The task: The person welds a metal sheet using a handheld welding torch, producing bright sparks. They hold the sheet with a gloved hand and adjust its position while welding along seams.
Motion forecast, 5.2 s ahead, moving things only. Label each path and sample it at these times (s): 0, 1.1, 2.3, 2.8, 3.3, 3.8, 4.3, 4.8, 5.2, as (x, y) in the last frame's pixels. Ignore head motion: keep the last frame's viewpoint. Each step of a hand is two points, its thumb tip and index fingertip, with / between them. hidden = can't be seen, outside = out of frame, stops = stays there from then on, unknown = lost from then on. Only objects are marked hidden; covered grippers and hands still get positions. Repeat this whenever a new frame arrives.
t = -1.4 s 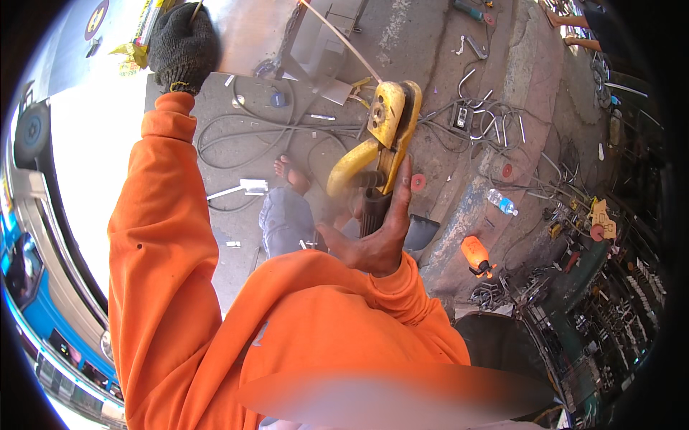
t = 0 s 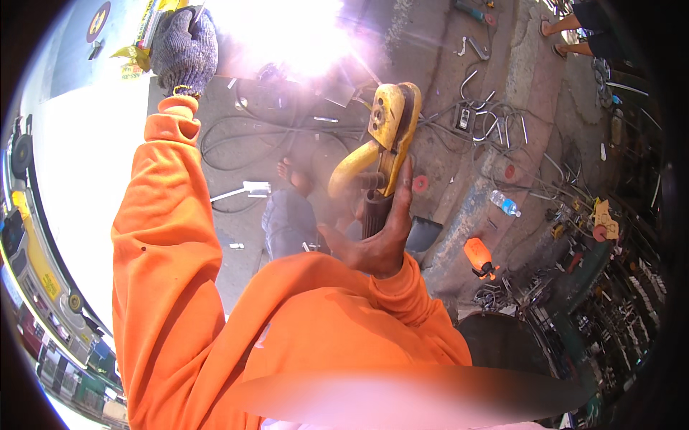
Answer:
yellow welding electrode holder with rod: (385, 147) (385, 148) (392, 149) (385, 148) (392, 150) (383, 148) (393, 152) (380, 165) (367, 163)
right hand: (326, 227)/(405, 155) (327, 229)/(404, 156) (331, 229)/(410, 158) (324, 230)/(397, 157) (330, 227)/(407, 157) (328, 228)/(403, 156) (323, 232)/(409, 159) (299, 259)/(392, 182) (293, 252)/(382, 180)

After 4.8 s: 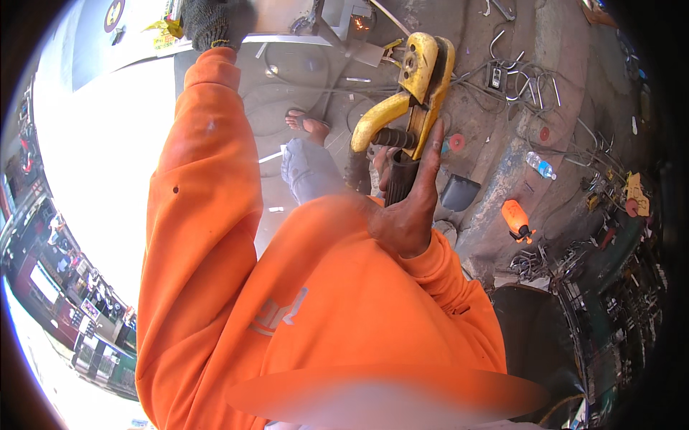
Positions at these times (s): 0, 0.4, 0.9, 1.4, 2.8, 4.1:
yellow welding electrode holder with rod: (415, 102) (402, 101) (401, 96) (397, 94) (401, 97) (394, 98)
right hand: (342, 195)/(428, 119) (336, 189)/(418, 117) (335, 187)/(422, 107) (336, 180)/(421, 109) (334, 176)/(417, 108) (333, 181)/(416, 110)

